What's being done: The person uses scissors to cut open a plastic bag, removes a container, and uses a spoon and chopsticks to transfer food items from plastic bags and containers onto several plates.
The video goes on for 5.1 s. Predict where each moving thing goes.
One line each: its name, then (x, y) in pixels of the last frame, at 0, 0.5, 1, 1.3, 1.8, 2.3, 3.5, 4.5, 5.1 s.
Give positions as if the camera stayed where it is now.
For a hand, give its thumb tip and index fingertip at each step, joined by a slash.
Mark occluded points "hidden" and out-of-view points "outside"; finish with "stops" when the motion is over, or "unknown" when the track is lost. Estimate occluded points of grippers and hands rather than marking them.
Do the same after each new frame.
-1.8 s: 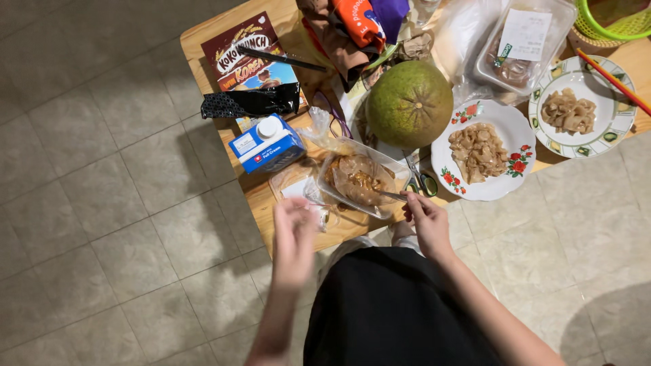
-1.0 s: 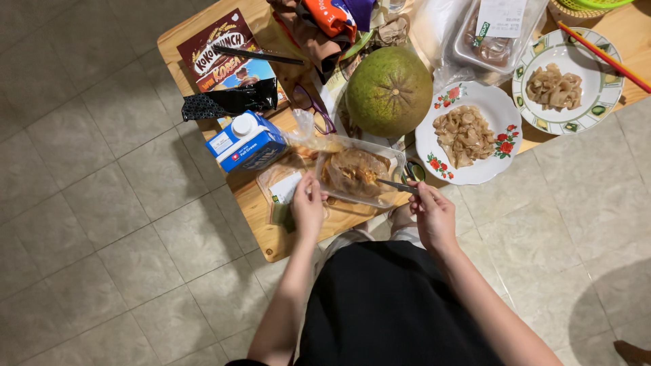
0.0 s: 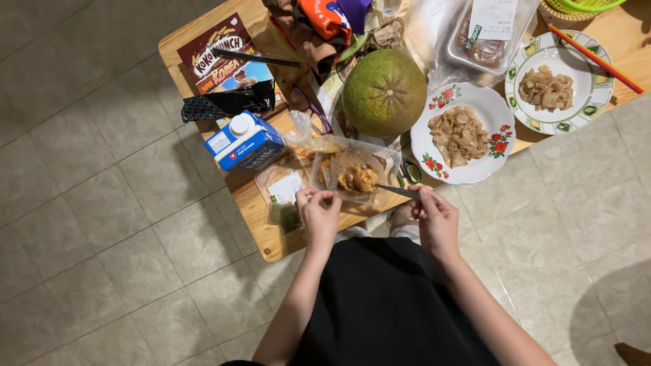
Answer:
metal spoon: (395, 189) (398, 188) (402, 183) (405, 182) (409, 180) (425, 172) (456, 170) (485, 131) (463, 181)
clear plastic food tray: (355, 173) (355, 173) (355, 173) (355, 173) (355, 173) (355, 173) (387, 184) (397, 175) (400, 179)
clear plastic bag of orange-brown food: (352, 172) (350, 172) (350, 172) (348, 170) (346, 169) (341, 169) (384, 185) (399, 176) (399, 180)
left hand: (337, 195)/(332, 197) (339, 192)/(334, 192) (339, 190)/(332, 190) (339, 190)/(333, 189) (339, 190)/(333, 189) (338, 191)/(332, 190) (381, 214)/(354, 197) (394, 204)/(365, 190) (398, 207)/(366, 194)
right hand: (423, 191)/(411, 188) (436, 188)/(422, 186) (445, 184)/(431, 184) (450, 183)/(436, 183) (459, 180)/(445, 180) (473, 171)/(458, 172) (508, 167)/(492, 168) (512, 141)/(514, 137) (488, 202)/(480, 191)

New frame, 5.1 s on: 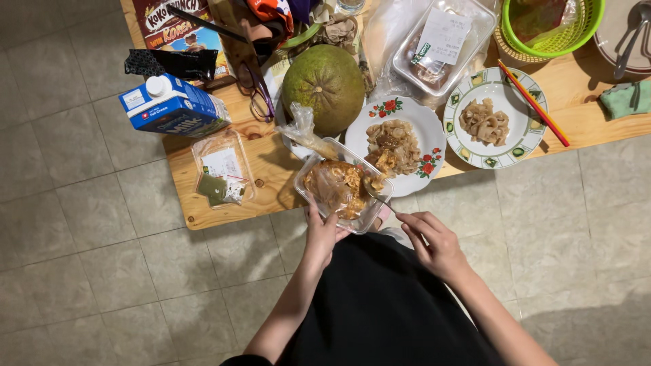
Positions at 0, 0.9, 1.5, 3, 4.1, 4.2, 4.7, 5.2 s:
metal spoon: (386, 203) (389, 204) (395, 204) (404, 179) (403, 182) (390, 204) (410, 173) (399, 194)
right hand: (404, 229)/(398, 216) (410, 233)/(401, 217) (426, 234)/(415, 217) (420, 211)/(413, 196) (425, 216)/(419, 203) (416, 231)/(407, 217) (434, 205)/(429, 192) (421, 223)/(413, 210)

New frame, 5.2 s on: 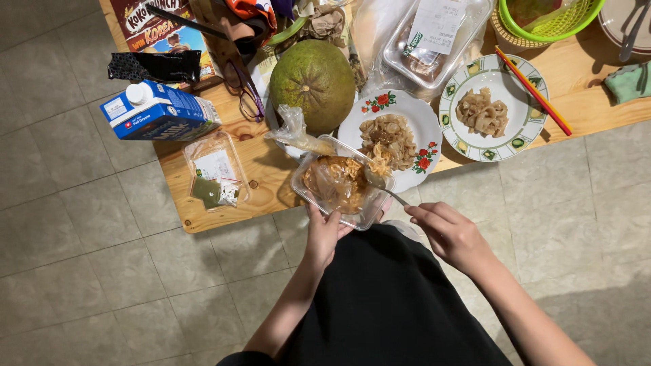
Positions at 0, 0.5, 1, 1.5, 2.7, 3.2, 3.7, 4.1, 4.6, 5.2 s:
metal spoon: (392, 193) (397, 206) (413, 175) (421, 156) stops
red and yellow chopsticks: (534, 90) (534, 90) (534, 90) (534, 90) (548, 70) (507, 194) (440, 153) (439, 147) (463, 140) (406, 162)
clear plastic food tray: (341, 183) (341, 184) (340, 183) (337, 183) (347, 171) (345, 173) (347, 172) (346, 171) (346, 171) (341, 173)
right hand: (415, 223)/(407, 210) (426, 233)/(414, 218) (441, 209)/(433, 194) (442, 181)/(449, 168) (550, 74)/(556, 64) (473, 184)/(469, 176) (433, 153)/(423, 159) (465, 133)/(449, 146) (446, 138)/(447, 140) (397, 159)/(393, 163)

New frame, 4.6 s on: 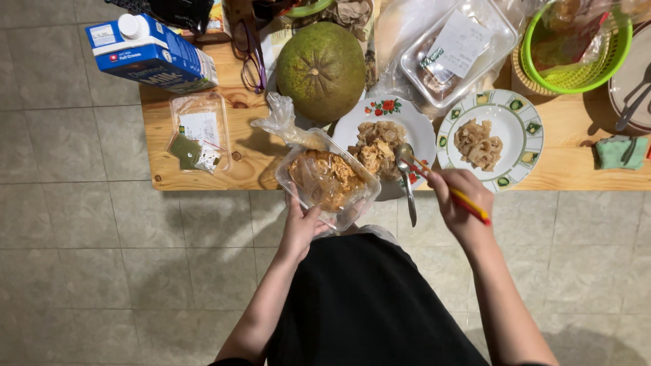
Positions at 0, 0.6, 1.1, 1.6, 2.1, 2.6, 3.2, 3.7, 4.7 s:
red and yellow chopsticks: (448, 189) (388, 191) (389, 195) (449, 187) (545, 192) (503, 159) (485, 168) stops
clear plastic food tray: (328, 180) (324, 179) (312, 184) (270, 170) (262, 162) (262, 169) (264, 162) stops
clear plastic bag of orange-brown food: (324, 179) (319, 178) (308, 182) (273, 168) (265, 159) (267, 163) (272, 159) (271, 164) (265, 159)
left hand: (317, 207)/(291, 185) (317, 208)/(290, 185) (305, 213)/(282, 191) (269, 200)/(248, 179) (246, 174)/(236, 175) (259, 161)/(248, 171) (241, 169)/(239, 161) (238, 171)/(241, 162) (243, 164)/(245, 157)
right hand: (433, 176)/(434, 178) (381, 181)/(376, 184) (416, 177)/(401, 185) (459, 167)/(448, 171) (578, 190)/(567, 192) (534, 192)/(535, 191) (533, 198)/(539, 199) (301, 204)/(299, 215) (263, 190)/(274, 184)

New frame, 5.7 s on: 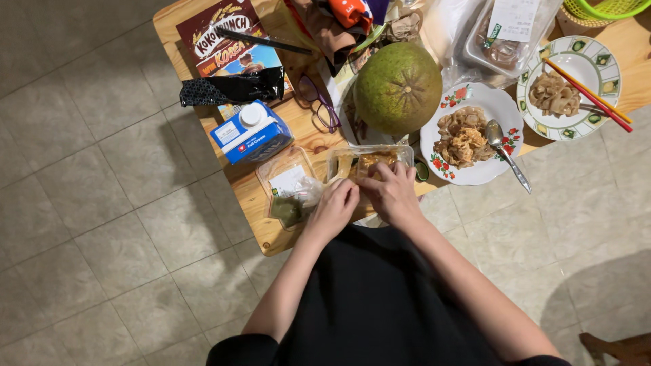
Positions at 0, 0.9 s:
clear plastic bag of orange-brown food: (375, 169) (352, 169)
left hand: (356, 190)/(352, 189) (336, 194)/(331, 185)
right hand: (365, 193)/(359, 181) (378, 182)/(374, 170)

